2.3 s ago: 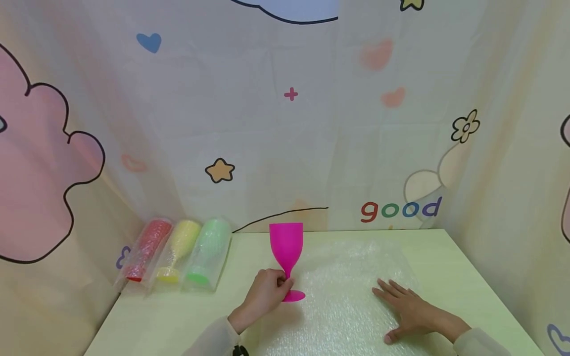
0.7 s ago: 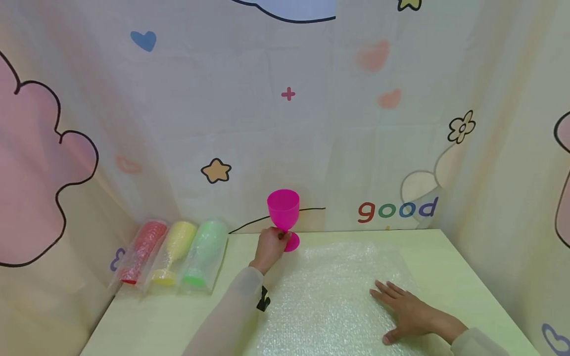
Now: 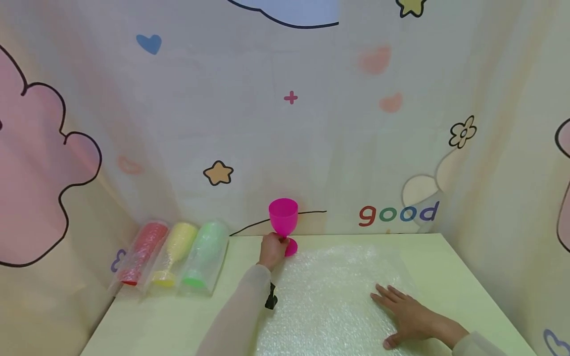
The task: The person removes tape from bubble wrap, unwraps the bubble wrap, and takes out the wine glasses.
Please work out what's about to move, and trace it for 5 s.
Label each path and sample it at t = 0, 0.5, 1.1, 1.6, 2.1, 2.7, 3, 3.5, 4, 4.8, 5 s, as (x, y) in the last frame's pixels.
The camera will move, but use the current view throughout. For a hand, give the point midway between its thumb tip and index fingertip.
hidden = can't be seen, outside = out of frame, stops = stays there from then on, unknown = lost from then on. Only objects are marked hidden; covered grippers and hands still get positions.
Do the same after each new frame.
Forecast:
left hand: (291, 239) (292, 237) (292, 239) (291, 242) (288, 244) (250, 239) (229, 237) (213, 242) stops

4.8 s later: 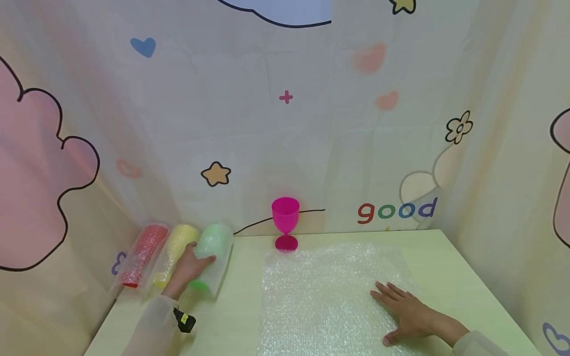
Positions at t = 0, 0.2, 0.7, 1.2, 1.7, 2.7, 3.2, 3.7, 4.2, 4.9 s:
green plastic wine glass: (210, 253) (212, 250) (222, 239) (244, 240) (276, 249) (311, 280) (323, 291) (327, 293) (333, 294) (333, 295)
clear bubble wrap sheet: (211, 262) (212, 259) (222, 250) (244, 252) (274, 261) (313, 294) (326, 302) (329, 304) (335, 305) (334, 305)
left hand: (213, 245) (212, 243) (220, 236) (241, 238) (269, 247) (305, 273) (315, 283) (316, 284) (328, 288) (333, 291)

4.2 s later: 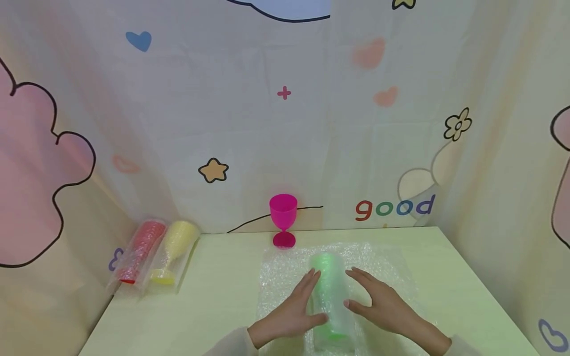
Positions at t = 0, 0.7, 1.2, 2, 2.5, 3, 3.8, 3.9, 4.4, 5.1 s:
right hand: (343, 279) (331, 287) (333, 287) (336, 294) (338, 295) (338, 298) (336, 303) stops

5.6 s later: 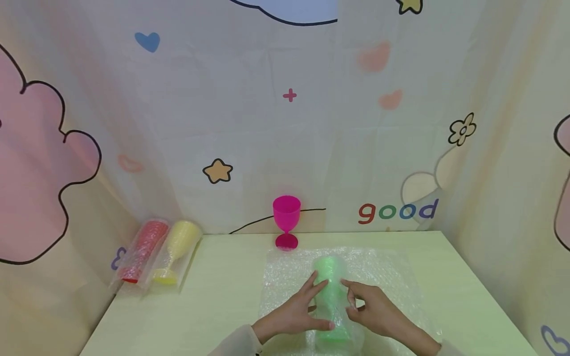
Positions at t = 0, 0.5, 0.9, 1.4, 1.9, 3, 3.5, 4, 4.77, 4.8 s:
clear bubble wrap sheet: (334, 305) (337, 305) (341, 305) (348, 307) (347, 306) (342, 305) (346, 308) (347, 307) (342, 306) (342, 306)
left hand: (331, 292) (333, 287) (344, 285) (343, 286) (343, 286) (336, 286) (351, 286) (356, 286) (344, 290) (343, 289)
right hand: (349, 299) (343, 283) (345, 274) (360, 279) (355, 280) (355, 291) (356, 299) stops

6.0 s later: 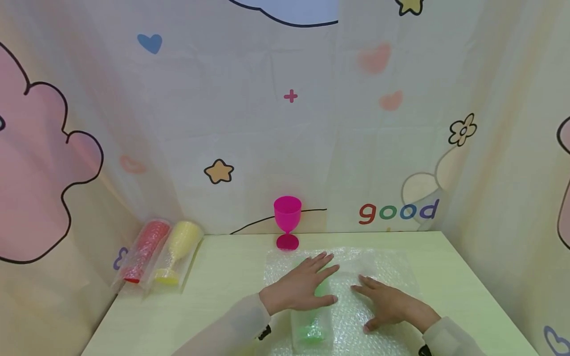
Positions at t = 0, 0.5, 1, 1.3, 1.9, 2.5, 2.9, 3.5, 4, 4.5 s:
green plastic wine glass: (313, 296) (308, 295) (296, 294) (288, 292) (285, 292) (276, 292) (270, 292) (261, 293) (255, 293) (250, 294)
clear bubble wrap sheet: (332, 309) (330, 309) (322, 306) (319, 306) (317, 306) (312, 308) (307, 308) (302, 309) stops
left hand: (337, 276) (325, 278) (304, 276) (291, 276) (295, 268) (278, 273) (264, 278) (253, 282) (250, 287) (246, 289)

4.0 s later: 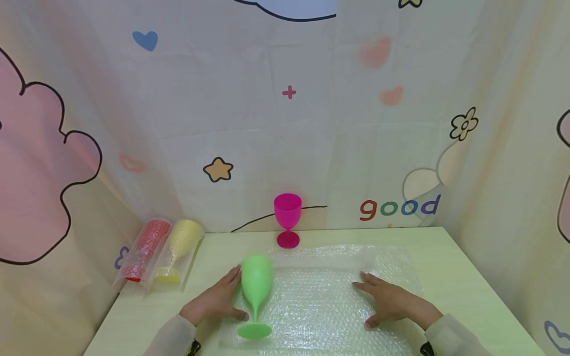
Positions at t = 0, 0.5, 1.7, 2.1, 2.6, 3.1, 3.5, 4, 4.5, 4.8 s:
green plastic wine glass: (256, 291) (251, 291) (248, 291) (248, 292) (248, 294) (242, 280) (238, 264) (234, 245) (234, 229) (236, 222)
left hand: (251, 284) (247, 287) (251, 308) (253, 309) (253, 311) (249, 299) (248, 285) (248, 265) (251, 249) (252, 241)

